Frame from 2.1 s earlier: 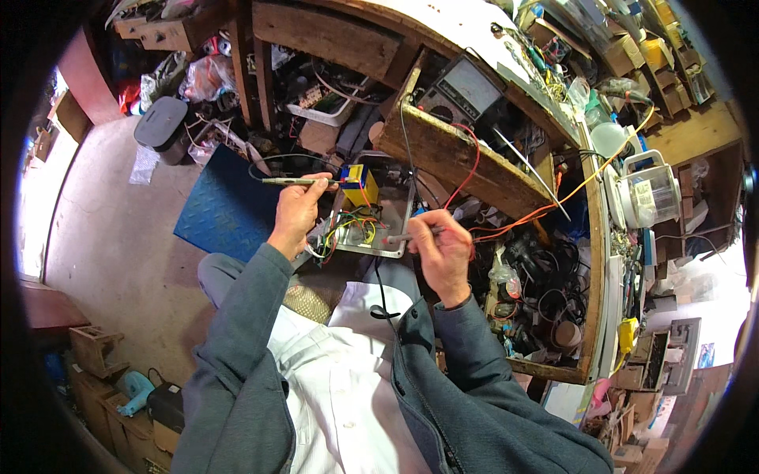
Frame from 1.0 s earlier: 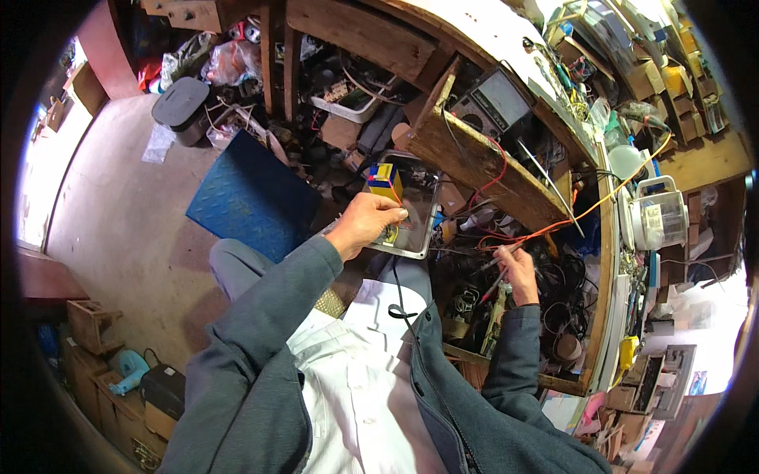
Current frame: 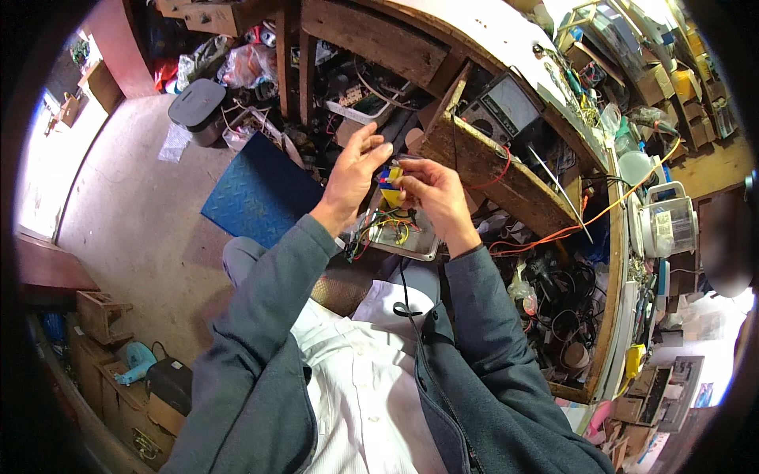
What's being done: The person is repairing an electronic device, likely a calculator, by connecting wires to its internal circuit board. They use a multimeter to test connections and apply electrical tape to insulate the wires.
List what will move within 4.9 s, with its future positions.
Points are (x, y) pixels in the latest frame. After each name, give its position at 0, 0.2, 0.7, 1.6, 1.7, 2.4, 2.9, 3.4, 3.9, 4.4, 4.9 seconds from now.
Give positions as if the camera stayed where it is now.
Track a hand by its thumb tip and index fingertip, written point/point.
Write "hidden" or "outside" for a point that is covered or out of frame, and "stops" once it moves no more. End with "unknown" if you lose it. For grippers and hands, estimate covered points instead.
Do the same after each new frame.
yellow and blue battery: (393, 186) (397, 186) (397, 187) (393, 184) (393, 183) (400, 187) (411, 179) (417, 173) (427, 179) stops
left hand: (382, 141)/(378, 127) (379, 184)/(380, 161) (386, 193)/(389, 164) (387, 193)/(390, 164) (387, 193)/(389, 164) (390, 196)/(397, 166) (398, 189)/(410, 162) (404, 182)/(420, 157) (408, 185)/(430, 161) (412, 184)/(426, 168) (416, 189)/(431, 169)
right hand: (402, 178)/(398, 164) (410, 168)/(409, 166) (406, 166)/(408, 163) (397, 167)/(402, 166) (397, 166)/(402, 164) (521, 146)/(525, 152) (515, 147)/(519, 153) (513, 147)/(518, 155) (514, 147)/(518, 156) stops

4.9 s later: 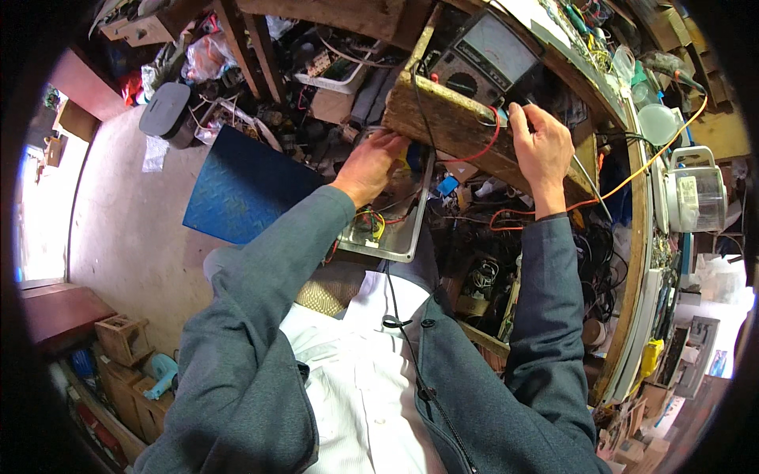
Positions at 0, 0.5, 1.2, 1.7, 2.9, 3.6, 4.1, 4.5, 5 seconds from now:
scale display and keypad panel: (311, 249) (311, 249) (311, 249) (311, 249) (311, 249) (318, 232) (312, 221) (269, 218) (268, 230)
left hand: (395, 165)/(411, 139) (396, 165)/(410, 140) (390, 164)/(409, 144) (368, 158)/(386, 137) (367, 158)/(387, 141) (288, 228)/(282, 245) (278, 223)/(275, 233) (241, 191)/(234, 193) (274, 266)/(267, 260)
right hand: (514, 107)/(521, 120) (514, 107)/(523, 122) (514, 107)/(524, 122) (513, 105)/(524, 125) (516, 103)/(525, 119) (517, 103)/(523, 117) (519, 102)/(525, 118) (527, 100)/(530, 104) (318, 210)/(309, 216)

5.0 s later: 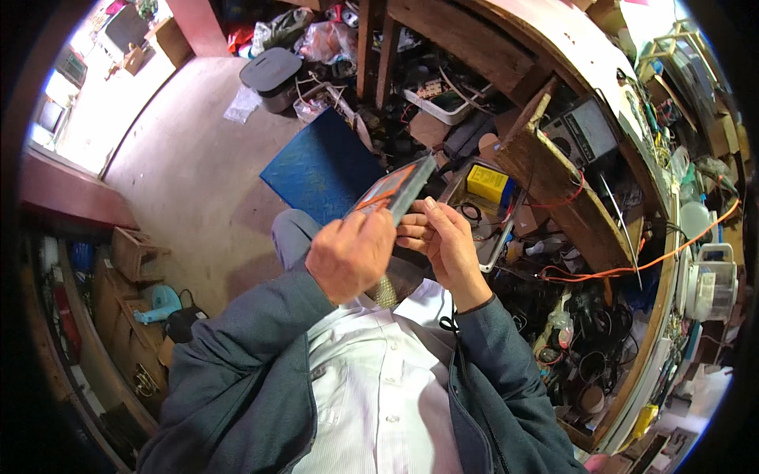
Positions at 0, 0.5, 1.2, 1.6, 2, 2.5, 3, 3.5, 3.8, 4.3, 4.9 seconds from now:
scale display and keypad panel: (389, 199) (373, 244) (389, 257) (386, 258) (376, 256) (333, 224) (331, 218) (336, 203) (365, 173) (415, 169) (423, 183)
small circuit board with colored wires: (412, 237) (412, 237) (412, 237) (412, 237) (412, 237) (412, 237) (410, 231) (408, 226) (433, 218) (449, 222) (440, 232)
left hand: (382, 231)/(380, 224) (403, 307)/(403, 291) (355, 257)/(357, 244) (359, 248)/(352, 238) (353, 226)/(374, 241) (317, 223)/(365, 237) (312, 215)/(364, 229) (326, 194)/(375, 213) (362, 166)/(408, 178) (397, 155)/(440, 153) (403, 156)/(448, 158)
right hand: (431, 203)/(416, 206) (412, 248)/(418, 246) (427, 272)/(431, 261) (421, 278)/(426, 261) (390, 279)/(390, 258) (407, 281)/(410, 268) (409, 243)/(406, 209) (410, 245)/(416, 205) (426, 235)/(437, 195) (437, 239)/(452, 200) (433, 252)/(445, 217)

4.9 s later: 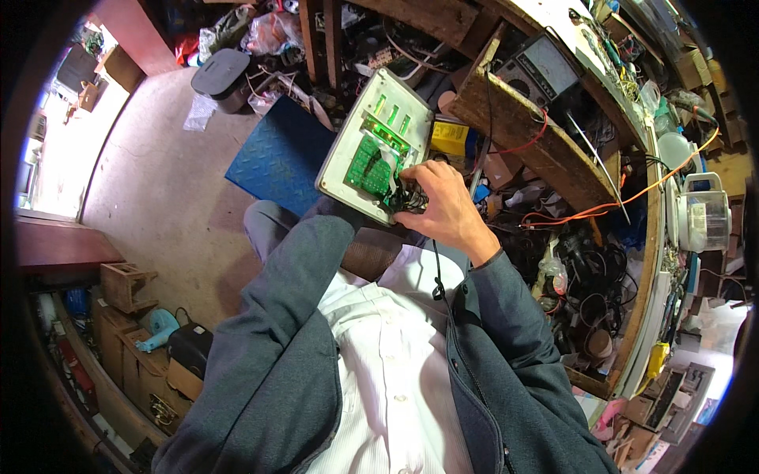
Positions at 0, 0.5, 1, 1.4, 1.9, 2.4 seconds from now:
small circuit board with colored wires: (407, 194) (408, 193) (385, 200) stops
left hand: (355, 125)/(402, 119) (349, 119)/(395, 119) (331, 141)/(337, 143) (329, 138)/(335, 139) (330, 138)/(336, 139) (331, 128)/(350, 131)
right hand: (403, 215)/(408, 178) (402, 213)/(410, 175) (426, 207)/(434, 182) (429, 219)/(436, 210) (425, 218)/(427, 201) (396, 212)/(391, 176)

